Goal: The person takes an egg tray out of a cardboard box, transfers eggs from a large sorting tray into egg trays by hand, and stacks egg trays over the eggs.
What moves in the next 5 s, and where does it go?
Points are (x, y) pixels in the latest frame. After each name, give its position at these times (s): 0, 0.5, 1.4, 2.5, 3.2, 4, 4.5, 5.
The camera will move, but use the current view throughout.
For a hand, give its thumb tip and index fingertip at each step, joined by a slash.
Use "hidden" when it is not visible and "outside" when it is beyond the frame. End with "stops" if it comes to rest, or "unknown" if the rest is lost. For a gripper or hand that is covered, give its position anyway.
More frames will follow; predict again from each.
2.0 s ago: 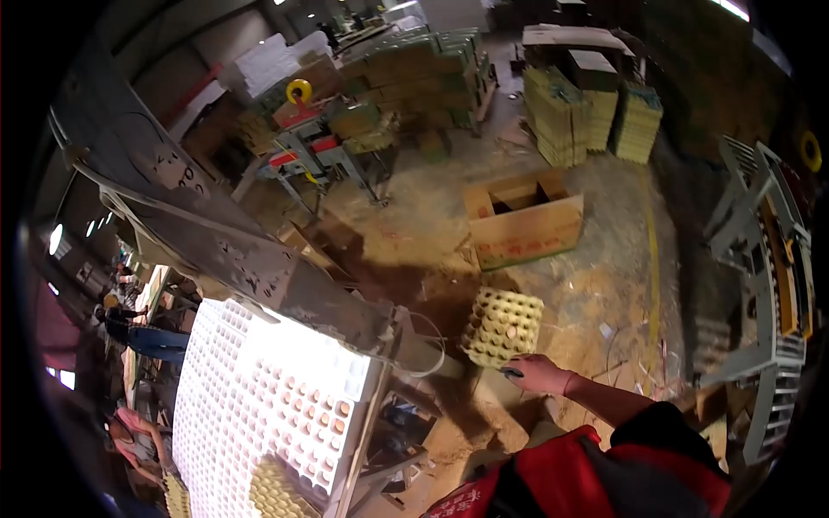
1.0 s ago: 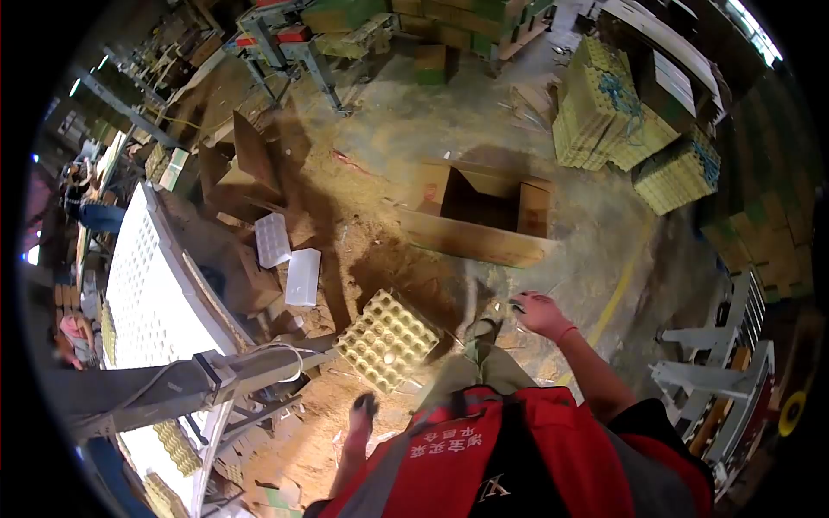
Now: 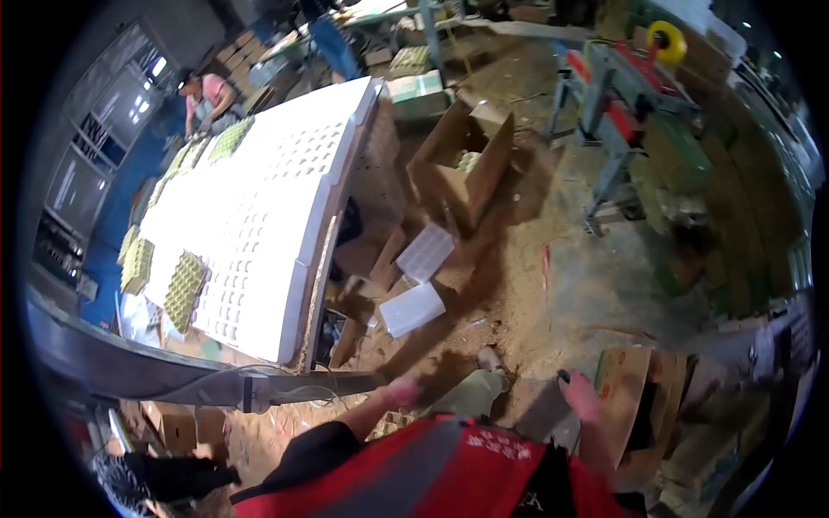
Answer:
green pulp egg tray: (466, 162) (466, 162) (466, 162) (453, 174) (458, 154) (383, 92) (303, 135) (230, 180)
green pulp egg tray: hidden hidden hidden hidden hidden hidden (339, 134) (305, 143)
left hand: (425, 386)/(422, 382) (435, 223)/(435, 222) (420, 202)/(425, 208) (434, 191)/(435, 190) (432, 177)/(437, 176) (353, 91)/(347, 96) (269, 150)/(271, 155) (214, 184)/(216, 181)
right hand: (559, 380)/(563, 375) (520, 186)/(521, 190) (464, 156)/(467, 161) (467, 176)/(462, 174) (472, 136)/(469, 145) (385, 66)/(383, 79) (310, 94)/(313, 106) (300, 79)/(298, 82)

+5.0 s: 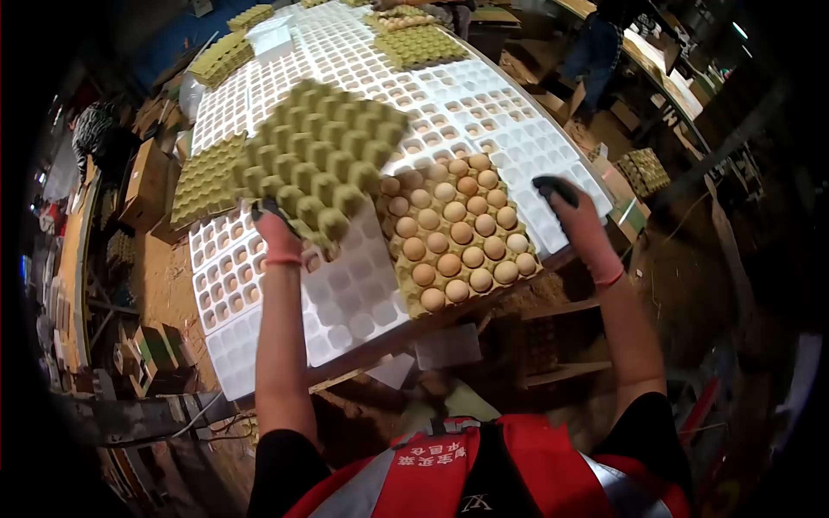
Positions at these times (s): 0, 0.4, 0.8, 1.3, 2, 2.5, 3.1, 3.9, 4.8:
green pulp egg tray: (321, 158) (287, 179) stops
left hand: (267, 189)/(275, 182) (411, 284)/(405, 264) (444, 301)/(428, 280) (402, 260)/(404, 251) (338, 243)/(332, 233) (342, 231)/(344, 216) (364, 277)/(368, 257) (395, 215)/(396, 198) (347, 295)/(331, 283)
right hand: (547, 195)/(539, 182) (541, 247)/(541, 226) (474, 289)/(467, 256) (476, 236)/(461, 208) (365, 221)/(363, 214) (349, 231)/(354, 217) (398, 237)/(394, 219) (427, 202)/(427, 188) (374, 291)/(364, 284)

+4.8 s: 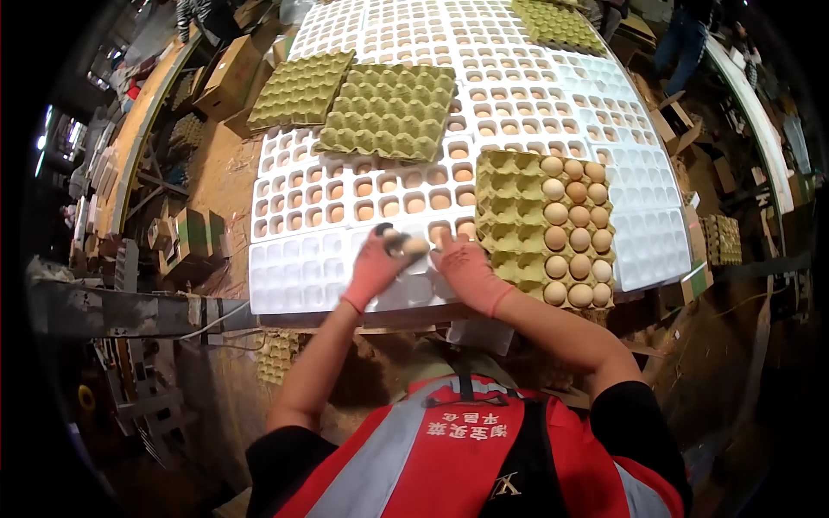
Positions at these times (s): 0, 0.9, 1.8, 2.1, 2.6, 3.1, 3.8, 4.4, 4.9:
left hand: (419, 258)/(406, 238) (340, 254)/(351, 245) (592, 300)/(591, 283) (577, 273)/(583, 258) (540, 300)/(549, 284) (397, 307)/(398, 290) (324, 276)/(324, 260) (563, 303)/(571, 265) (562, 249)/(560, 230)
right hand: (448, 263)/(440, 252) (367, 243)/(363, 226) (629, 296)/(636, 269) (641, 274)/(640, 244) (643, 243)/(621, 238) (429, 296)/(418, 279) (355, 286)/(348, 269) (609, 234)/(600, 215) (589, 247)/(589, 223)

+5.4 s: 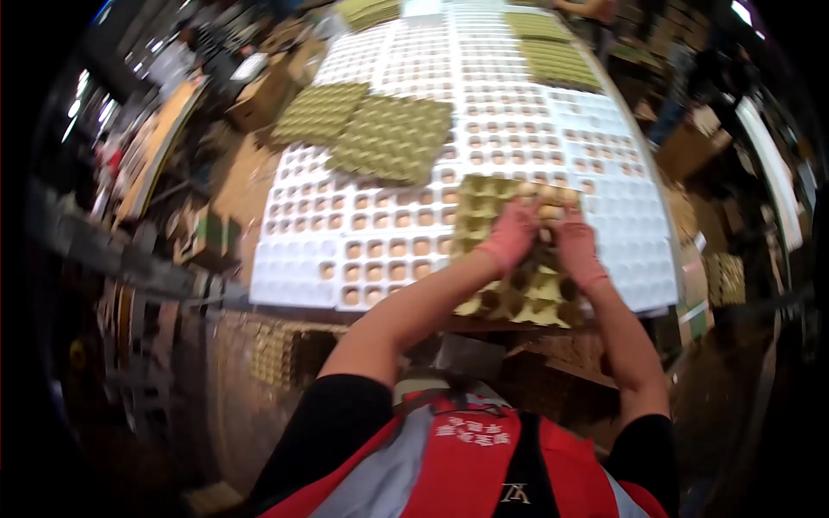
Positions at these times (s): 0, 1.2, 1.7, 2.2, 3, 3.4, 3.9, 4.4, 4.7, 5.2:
green pulp egg tray: (518, 249) (518, 249) (518, 249) (518, 249) (518, 249) (518, 249) (518, 249) (518, 249) (518, 249) (427, 186)
left hand: (529, 230)/(529, 221) (275, 253)/(275, 243) (429, 236)/(436, 220) (538, 195)/(533, 189) (507, 181)/(507, 176) (282, 306)/(272, 298) (272, 284)/(266, 268) (271, 273)/(259, 257) (400, 260)/(395, 235) (351, 236)/(349, 218)
right hand: (549, 240)/(551, 221) (299, 260)/(296, 242) (569, 234)/(568, 216) (582, 206)/(587, 189) (581, 179)/(553, 187) (285, 286)/(285, 267) (253, 246)/(256, 239) (295, 252)/(290, 238) (574, 260)/(590, 250) (510, 216)/(515, 192)

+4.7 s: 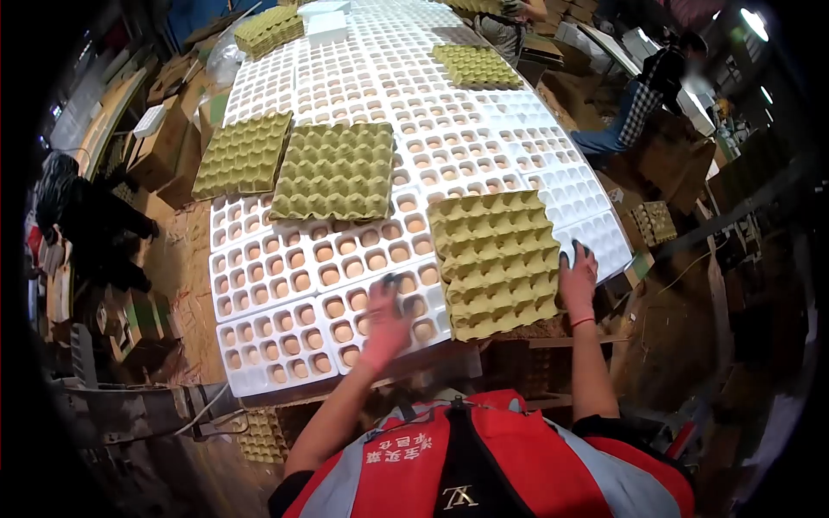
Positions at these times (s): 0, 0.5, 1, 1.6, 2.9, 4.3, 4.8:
green pulp egg tray: (497, 263) (421, 222) (206, 149) (233, 151) stops
left hand: (411, 305)/(398, 281) (365, 299)/(350, 278) (196, 193)/(199, 187) (482, 336)/(488, 310) (333, 306)/(349, 300) (583, 294)/(585, 283) (581, 251)/(585, 233)
right hand: (566, 256)/(575, 244) (529, 238)/(525, 213) (403, 300)/(399, 283) (507, 318)/(501, 303) (444, 286)/(437, 281) (588, 265)/(586, 252) (591, 235)/(596, 224)

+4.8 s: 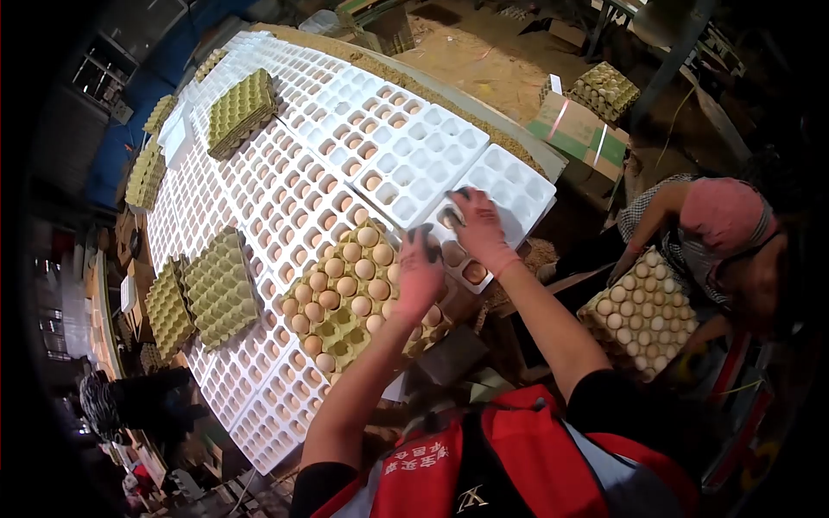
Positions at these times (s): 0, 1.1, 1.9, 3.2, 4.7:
left hand: (434, 252)/(428, 227) (385, 328)/(379, 313) (385, 288)/(366, 275) (522, 181)/(525, 163) (369, 351)/(361, 322)
right hand: (449, 217)/(451, 196) (419, 311)/(407, 291) (480, 220)/(482, 197) (558, 168)/(557, 156) (431, 247)/(431, 246)

